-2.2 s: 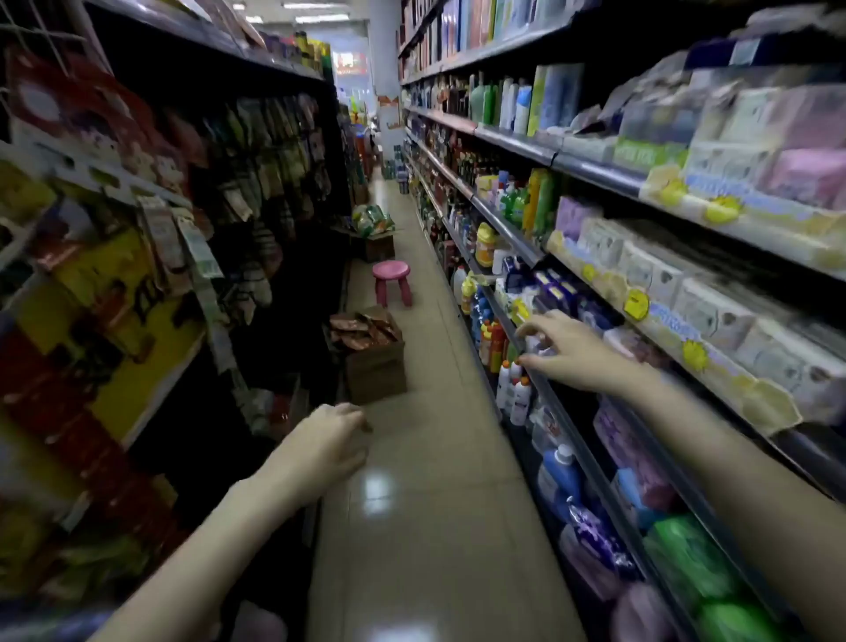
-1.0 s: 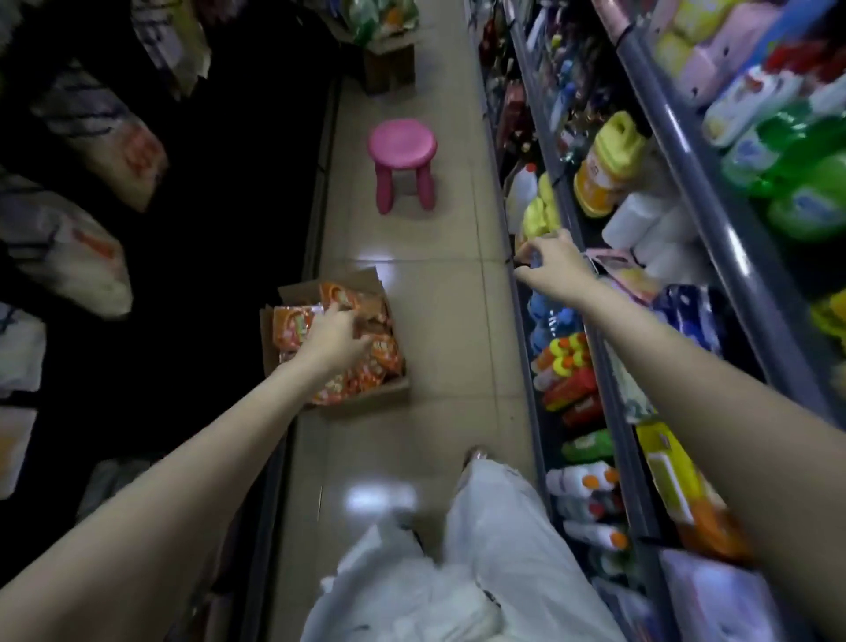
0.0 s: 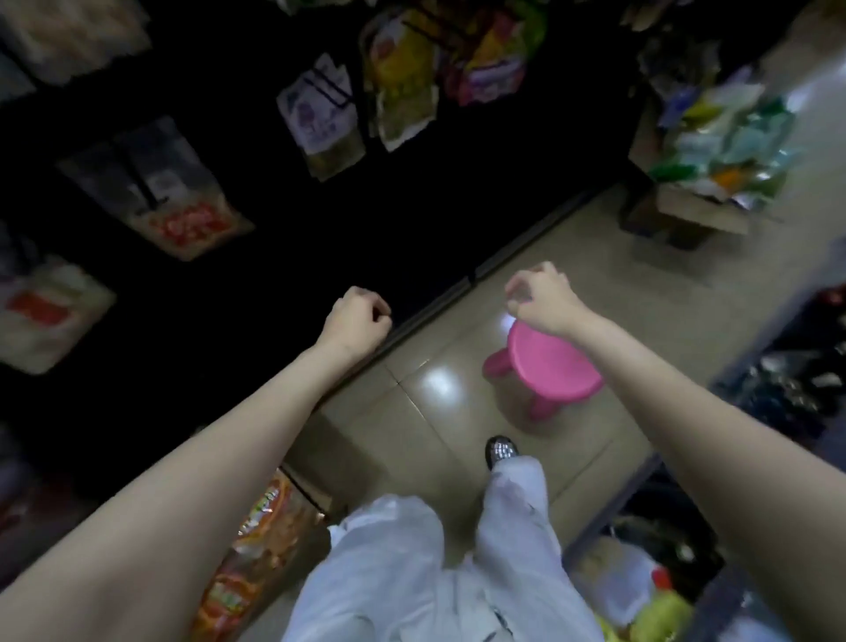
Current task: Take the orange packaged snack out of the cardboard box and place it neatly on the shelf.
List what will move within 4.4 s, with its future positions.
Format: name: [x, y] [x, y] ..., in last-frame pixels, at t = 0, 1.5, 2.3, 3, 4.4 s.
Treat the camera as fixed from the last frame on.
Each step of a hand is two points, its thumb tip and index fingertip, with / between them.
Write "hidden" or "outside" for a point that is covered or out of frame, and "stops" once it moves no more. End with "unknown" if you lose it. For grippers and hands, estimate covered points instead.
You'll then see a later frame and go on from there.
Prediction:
orange snack packet: hidden [274, 508] [288, 493] [338, 471] [349, 509]
orange snack packet: hidden [209, 483] [218, 485] [303, 450] [341, 482]
left hand: [382, 312]/[385, 308] [275, 514]/[235, 557] [251, 528]/[258, 527] [312, 490]/[305, 489] [318, 534]/[313, 544]
right hand: [508, 301]/[503, 290] [251, 497]/[239, 501] [208, 465]/[202, 475] [300, 459]/[265, 474] [235, 560]/[225, 569]

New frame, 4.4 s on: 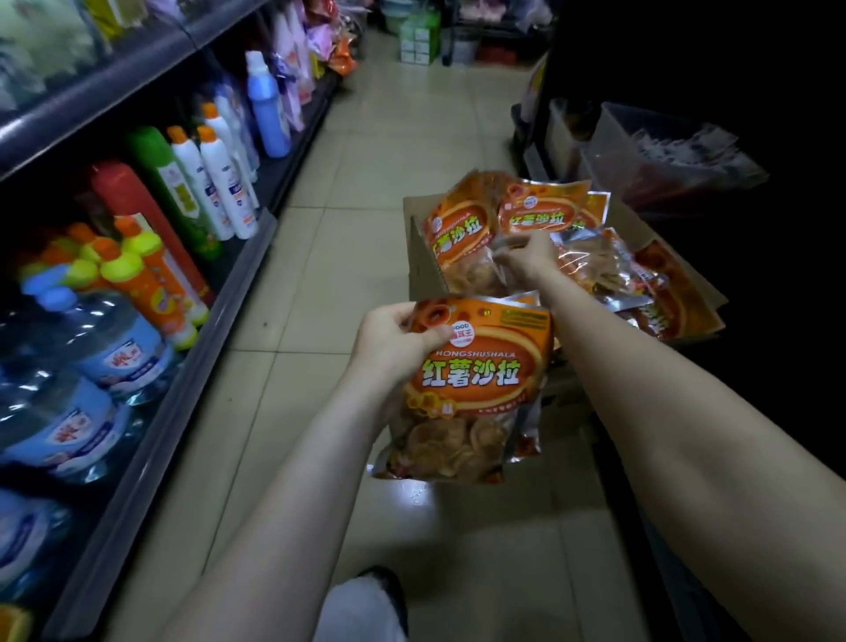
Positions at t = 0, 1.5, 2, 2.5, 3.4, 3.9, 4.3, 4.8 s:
orange snack packet: [463, 390] [777, 452] [762, 430] [749, 410] [779, 428] [816, 444] stops
orange snack packet: [526, 417] outside outside outside outside stops
orange snack packet: [486, 238] outside outside outside outside stops
orange snack packet: hidden hidden hidden hidden hidden [603, 286] [580, 280] [652, 298]
left hand: [459, 323]/[449, 314] [757, 499]/[742, 430] unknown
right hand: [494, 254]/[491, 243] outside/[845, 483] unknown

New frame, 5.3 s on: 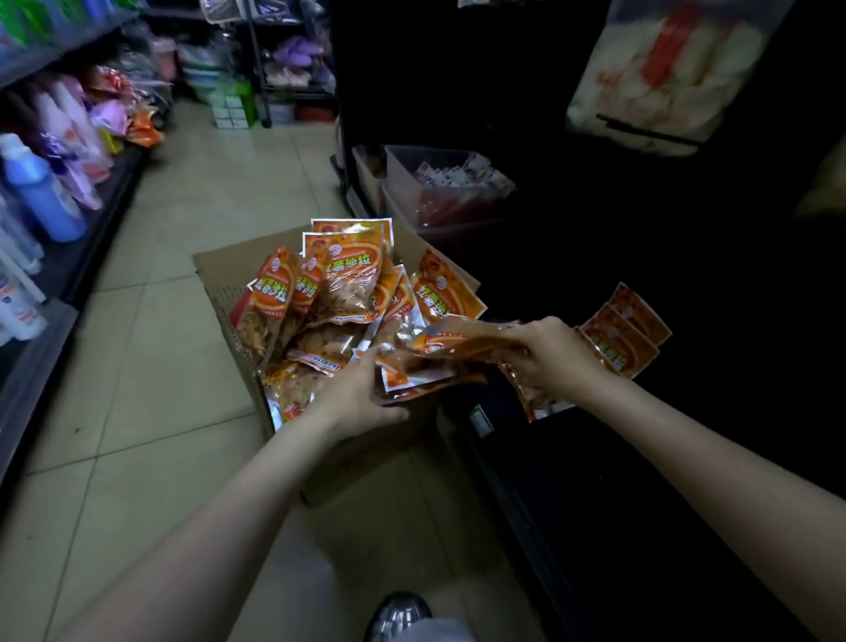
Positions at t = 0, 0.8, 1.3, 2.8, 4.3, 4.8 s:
orange snack packet: [469, 344] [573, 361] [612, 362] [595, 386] [578, 393] [527, 378]
orange snack packet: [416, 368] [483, 298] [552, 266] [627, 285] [566, 348] [584, 355]
left hand: [408, 409]/[384, 348] [392, 281]/[397, 264] [457, 246]/[459, 230] [530, 262]/[542, 240] [534, 405]/[518, 384] [511, 414]/[483, 372]
right hand: [494, 349]/[483, 338] [603, 330]/[584, 301] [659, 283]/[633, 289] [609, 291]/[606, 297] [598, 339]/[606, 342] [560, 335]/[561, 336]

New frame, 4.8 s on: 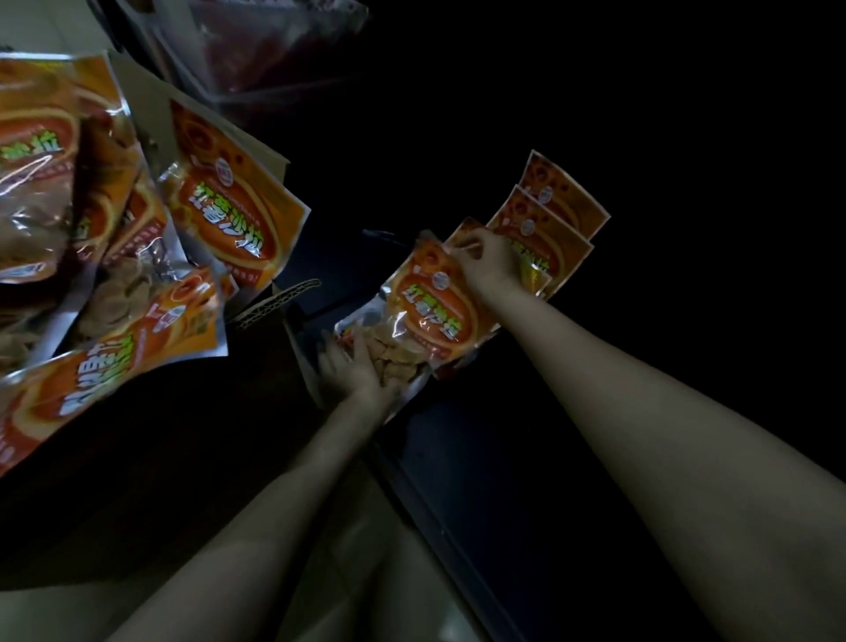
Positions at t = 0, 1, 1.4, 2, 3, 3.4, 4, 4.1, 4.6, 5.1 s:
orange snack packet: [416, 318] [411, 312] [381, 340] stops
bunch of orange snack packets: [112, 364] [112, 364] [112, 364] [151, 288] [253, 137] [224, 140] [165, 185] [153, 153] [91, 154] [22, 114]
left hand: [402, 372]/[353, 317] [433, 377]/[401, 297] [400, 301]/[396, 208] outside outside [97, 372]/outside [77, 322]/outside outside outside [63, 312]/outside
right hand: [458, 242]/[460, 244] [544, 290]/[561, 244] [479, 222]/[489, 138] [100, 202]/[61, 176] [226, 37]/[195, 30] [194, 96]/[137, 62] [50, 90]/[110, 76] [91, 3]/outside outside outside

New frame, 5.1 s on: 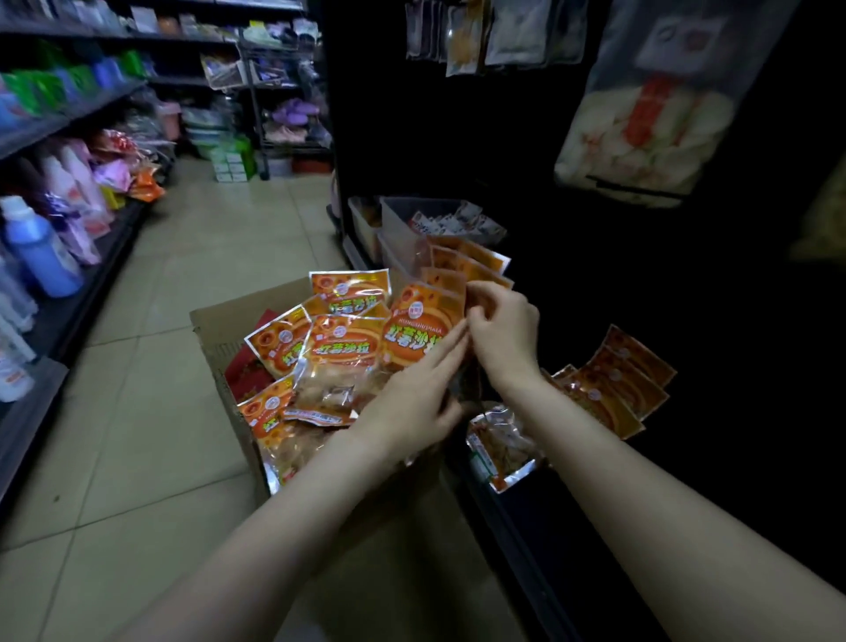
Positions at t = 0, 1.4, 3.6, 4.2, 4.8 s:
bunch of orange snack packets: [430, 331] [459, 391] [673, 444] stops
pair of orange snack packets: [336, 368] [336, 368] [336, 368] [338, 362] [369, 315]
left hand: [462, 395]/[474, 323] [474, 418]/[458, 372] [451, 396]/[453, 364] [351, 393]/[324, 370] [353, 377]/[330, 354]
right hand: [477, 301]/[466, 284] [480, 356]/[493, 337] [542, 396]/[549, 372] [361, 359]/[403, 341] [410, 318]/[414, 308]

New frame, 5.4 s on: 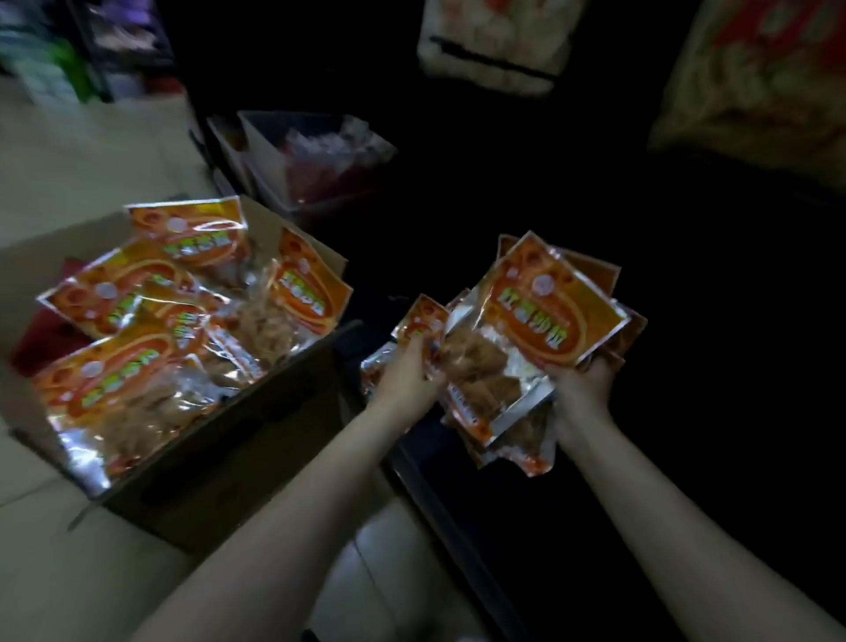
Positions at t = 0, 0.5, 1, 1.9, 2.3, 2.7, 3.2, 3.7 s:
pair of orange snack packets: [522, 338] [486, 423] [482, 426] [458, 416] [447, 426] stops
orange snack packet: [291, 302] [291, 302] [291, 302] [291, 302] [291, 302] [259, 313] [262, 278] [261, 243]
left hand: [454, 367]/[440, 331] [476, 476]/[428, 405] [467, 485]/[447, 410] [404, 398]/[402, 351] [197, 356]/[172, 313] [182, 367]/[138, 334] [179, 358]/[173, 360] [275, 360]/[282, 320]
right hand: [532, 356]/[560, 342] [516, 434]/[571, 403] [494, 486]/[472, 412] [493, 408]/[478, 360] [319, 301]/[338, 250] [307, 280]/[306, 257] [291, 218]/[275, 214] [279, 209]/[289, 216]

